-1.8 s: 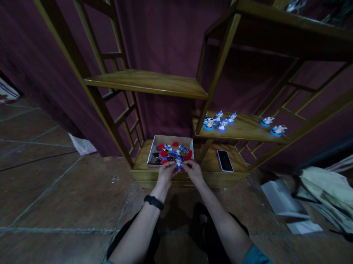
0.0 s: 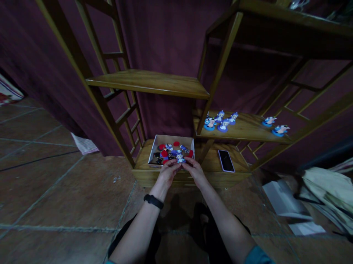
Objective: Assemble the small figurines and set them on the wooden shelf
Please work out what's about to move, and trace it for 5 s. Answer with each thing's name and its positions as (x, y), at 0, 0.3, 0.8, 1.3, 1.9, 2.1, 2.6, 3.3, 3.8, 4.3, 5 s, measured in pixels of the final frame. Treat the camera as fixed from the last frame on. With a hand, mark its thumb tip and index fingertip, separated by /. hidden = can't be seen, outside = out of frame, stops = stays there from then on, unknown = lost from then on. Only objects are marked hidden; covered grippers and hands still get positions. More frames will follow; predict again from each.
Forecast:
right hand: (183, 164)/(184, 158) (184, 163)/(183, 159) (184, 164)/(183, 159) (184, 165)/(184, 160) (188, 160)/(185, 160) (188, 160)/(185, 160) (185, 161)/(184, 163) (187, 162)/(185, 162) (188, 162)/(187, 160) (188, 160)/(187, 158) (190, 158)/(188, 157)

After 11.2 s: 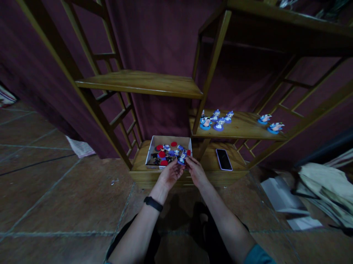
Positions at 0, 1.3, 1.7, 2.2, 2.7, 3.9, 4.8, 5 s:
left hand: (177, 160)/(181, 162) (184, 167)/(181, 159) (186, 167)/(183, 159) (184, 166)/(183, 160) (181, 164)/(179, 161) stops

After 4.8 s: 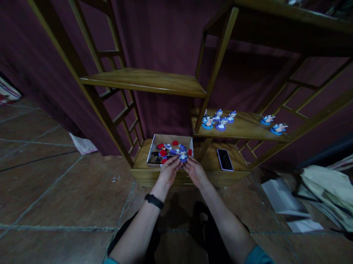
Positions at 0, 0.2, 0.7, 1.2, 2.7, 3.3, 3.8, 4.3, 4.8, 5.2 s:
left hand: (180, 161)/(179, 156) (180, 161)/(179, 156) (182, 162)/(180, 157) (186, 165)/(183, 158) (184, 167)/(184, 158) (184, 168)/(185, 159) (185, 166)/(184, 161) (185, 164)/(183, 160) stops

